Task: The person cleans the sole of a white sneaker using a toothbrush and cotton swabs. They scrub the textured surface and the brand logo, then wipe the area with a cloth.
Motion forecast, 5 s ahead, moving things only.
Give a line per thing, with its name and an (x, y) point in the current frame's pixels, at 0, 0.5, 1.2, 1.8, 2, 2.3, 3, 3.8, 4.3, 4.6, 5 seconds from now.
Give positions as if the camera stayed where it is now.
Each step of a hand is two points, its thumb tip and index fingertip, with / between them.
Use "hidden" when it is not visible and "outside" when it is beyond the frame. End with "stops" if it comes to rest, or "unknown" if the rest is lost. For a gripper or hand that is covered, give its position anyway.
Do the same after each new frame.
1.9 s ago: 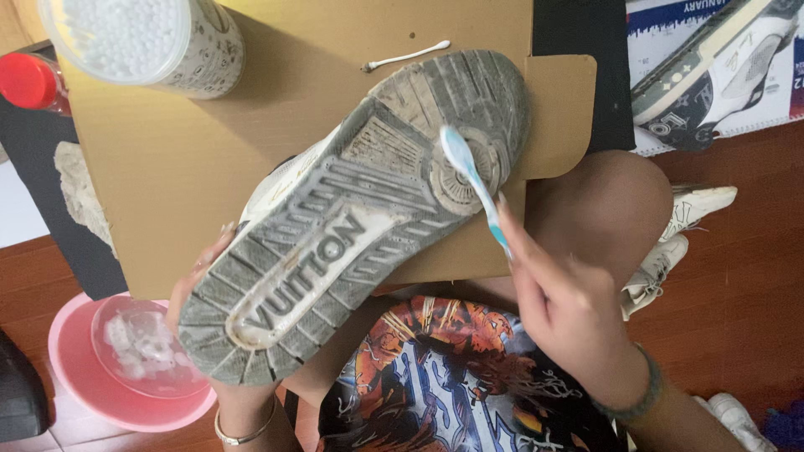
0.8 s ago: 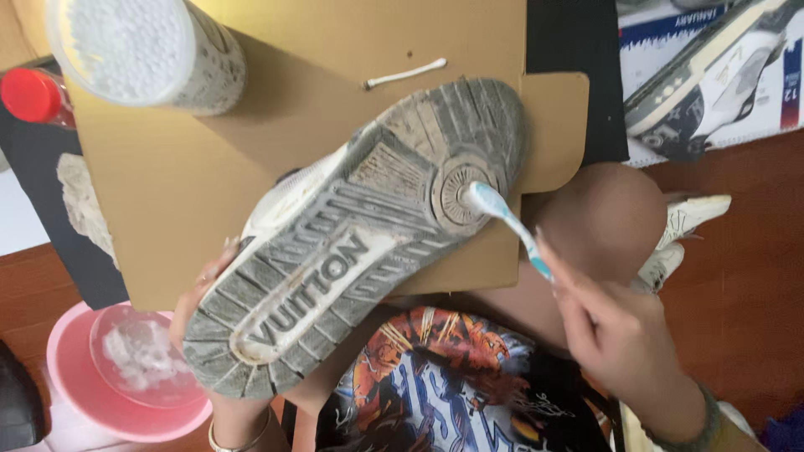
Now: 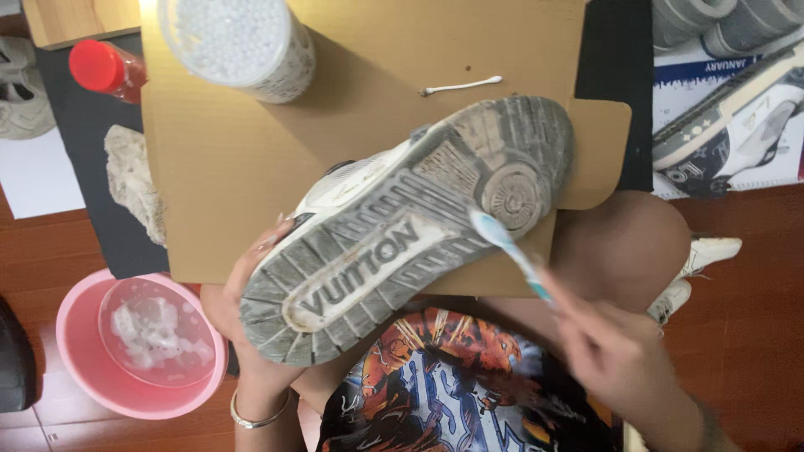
white Vuitton sneaker with grey sole: (407, 229) (415, 231) (445, 204) (446, 224) (443, 228) (442, 232) (444, 237) (442, 229) (444, 235) (437, 234) (399, 239)
white and teal toothbrush: (519, 259) (530, 261) (463, 242) (520, 201) (509, 218) (530, 218) (580, 195) (528, 220) (555, 196) (569, 183) (740, 84)
left hand: (330, 294)/(271, 242) (350, 302)/(272, 236) (369, 290)/(288, 233) (360, 293)/(295, 216) (357, 296)/(293, 216) (351, 287)/(291, 216) (345, 287)/(290, 219) (342, 283)/(286, 212) (345, 287)/(294, 216) (339, 291)/(292, 218) (322, 274)/(277, 211)
right hand: (561, 308)/(546, 262) (570, 314)/(557, 265) (497, 309)/(480, 253) (573, 182)/(576, 166) (589, 185)/(580, 165) (604, 185)/(587, 165) (635, 176)/(630, 175) (642, 198)/(634, 188) (605, 189)/(591, 163) (641, 182)/(619, 166) (734, 133)/(711, 136)

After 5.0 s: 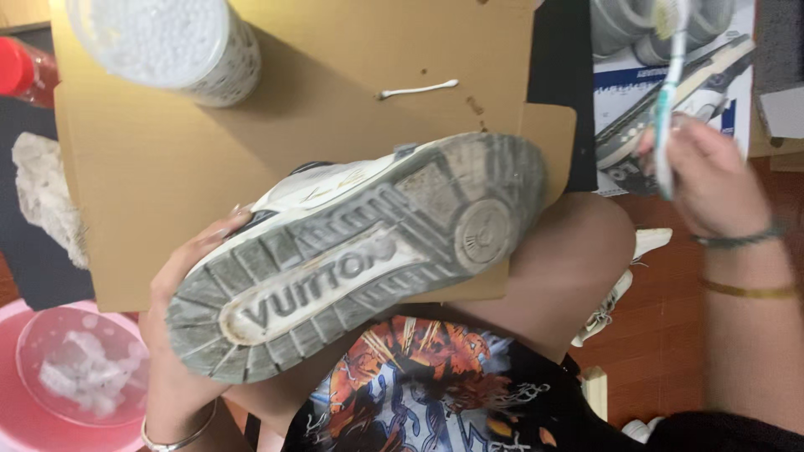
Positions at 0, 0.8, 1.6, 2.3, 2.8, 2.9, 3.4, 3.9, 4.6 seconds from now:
white Vuitton sneaker with grey sole: (358, 254) (395, 240) (395, 240) (395, 240) (395, 240) (395, 240) (395, 240) (375, 241) (397, 254)
clear tub of cotton swabs: (170, 44) (170, 44) (139, 173) (155, 165) (155, 149) (149, 145) (116, 142) stops
white cotton swab: hidden hidden hidden hidden (73, 89) (206, 128) (459, 275) (457, 294) (428, 254)
left hand: (275, 302)/(217, 235) (137, 255)/outside (217, 216)/(17, 127) (216, 225)/(15, 132) (202, 203)/(27, 124) (195, 206)/(26, 130) (127, 365)/(2, 256) (305, 348)/(165, 244) (297, 330)/(221, 273)
right hand: (665, 139)/(646, 143) (549, 128)/(553, 120) (138, 248)/(85, 236) (94, 206)/(106, 191) (119, 16)/outside (300, 71)/(302, 51) (509, 286)/(533, 269) (459, 303)/(459, 287) (480, 249)/(448, 248)

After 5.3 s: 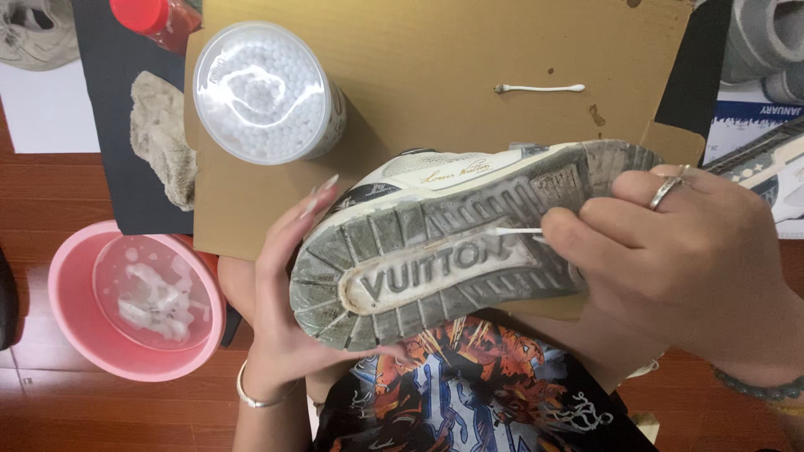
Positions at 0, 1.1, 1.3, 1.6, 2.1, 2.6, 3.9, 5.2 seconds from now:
white Vuitton sneaker with grey sole: (480, 239) (486, 233) (490, 236) (490, 236) (483, 236) (495, 234) (509, 218) (509, 211)
white cotton swab: (534, 231) (503, 226) (524, 224) (522, 224) (517, 217) (500, 234) (515, 258) (479, 282)
left hand: (400, 346)/(308, 206) (380, 340)/(347, 207) (380, 342)/(351, 208) (384, 345)/(353, 209) (383, 337)/(347, 206) (389, 332)/(344, 214) (465, 337)/(337, 255) (466, 337)/(337, 275)
right hand: (588, 231)/(566, 227) (525, 255)/(548, 224) (576, 224)/(561, 223) (574, 230)/(552, 221) (566, 233)/(557, 223) (553, 252)/(543, 239) (533, 272)/(557, 289) (489, 299)/(510, 308)

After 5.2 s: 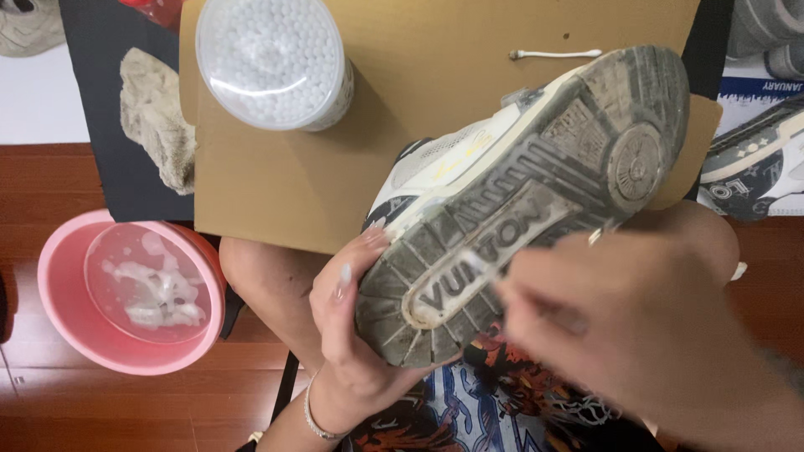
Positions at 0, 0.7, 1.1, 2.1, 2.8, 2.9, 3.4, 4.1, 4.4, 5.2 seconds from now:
white Vuitton sneaker with grey sole: (518, 201) (501, 208) (492, 211) (491, 211) (484, 212) (479, 214) (479, 219) (487, 213) (485, 208) (464, 220)
white cotton swab: (495, 276) (444, 240) (425, 246) (422, 253) (406, 276) (404, 277) (413, 280) (392, 278) (405, 273) (392, 272)
left hand: (481, 333)/(350, 272) (433, 310)/(283, 168) (427, 319)/(289, 168) (427, 311)/(297, 156) (426, 304)/(289, 155) (421, 310)/(291, 155) (421, 310)/(283, 151) (426, 300)/(292, 152) (424, 301)/(293, 153) (412, 308)/(284, 166)
right hand: (505, 293)/(528, 302) (475, 299)/(507, 247) (458, 288)/(450, 244) (445, 293)/(447, 257) (444, 291)/(429, 267) (447, 288)/(429, 262) (444, 287)/(430, 266) (423, 290)/(405, 267) (426, 289)/(420, 268) (453, 277)/(425, 270)

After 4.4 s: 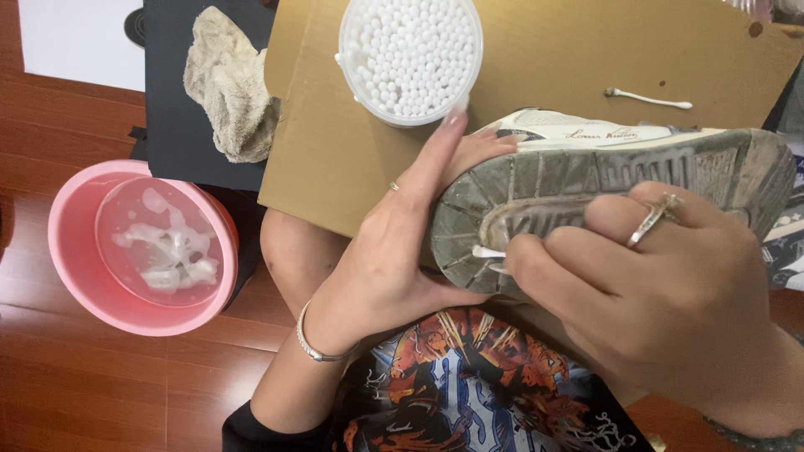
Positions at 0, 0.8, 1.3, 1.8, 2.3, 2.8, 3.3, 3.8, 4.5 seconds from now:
white Vuitton sneaker with grey sole: (611, 201) (593, 207) (609, 204) (616, 204) (609, 208) (632, 194) stops
white cotton swab: (498, 254) (477, 252) (475, 257) (487, 266) (534, 323) (521, 294) (516, 304) (518, 288) (518, 296)
left hand: (502, 285)/(446, 113) (490, 291)/(438, 123) (496, 286)/(443, 112) (503, 297)/(457, 112) (517, 304)/(449, 139) (542, 293)/(501, 163) (521, 296)/(491, 177) (520, 294)/(488, 174) (523, 289)/(488, 171)
right hand: (516, 272)/(516, 251) (538, 267)/(515, 254) (515, 279)/(506, 250) (526, 291)/(507, 259) (545, 324)/(558, 315) (533, 299)/(548, 293) (533, 303)/(545, 298) (534, 313)/(535, 309) (523, 309)/(532, 301)

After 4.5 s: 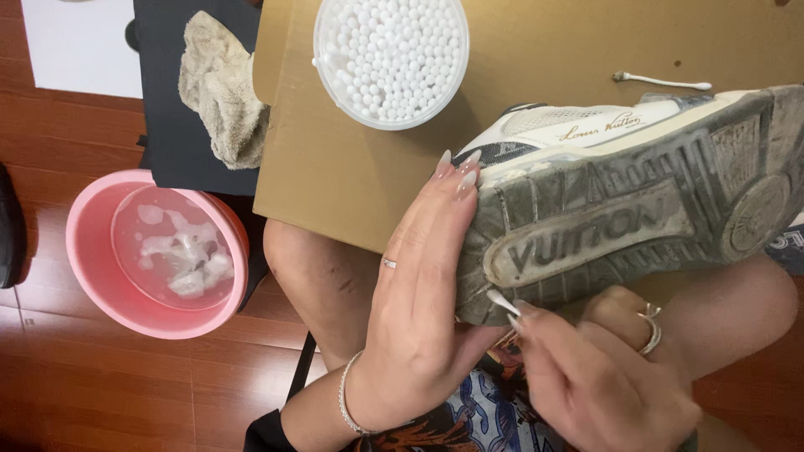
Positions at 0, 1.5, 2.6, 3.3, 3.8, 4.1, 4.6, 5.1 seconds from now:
white Vuitton sneaker with grey sole: (631, 201) (625, 201) (625, 196) (628, 193) (640, 188) stops
white cotton swab: (511, 309) (518, 323) (497, 311) (498, 315) (507, 306) (513, 281) (503, 290) (491, 283)
left hand: (515, 303)/(462, 187) (523, 302)/(461, 195) (516, 299)/(458, 195) (524, 299)/(463, 190) (533, 299)/(466, 189) stops
right hand: (518, 322)/(526, 316) (533, 317)/(541, 314) (509, 302)/(521, 306) (521, 310)/(528, 306) (519, 312)/(532, 308) (525, 285)/(535, 285) (525, 283)/(527, 285) (517, 294)/(520, 284)

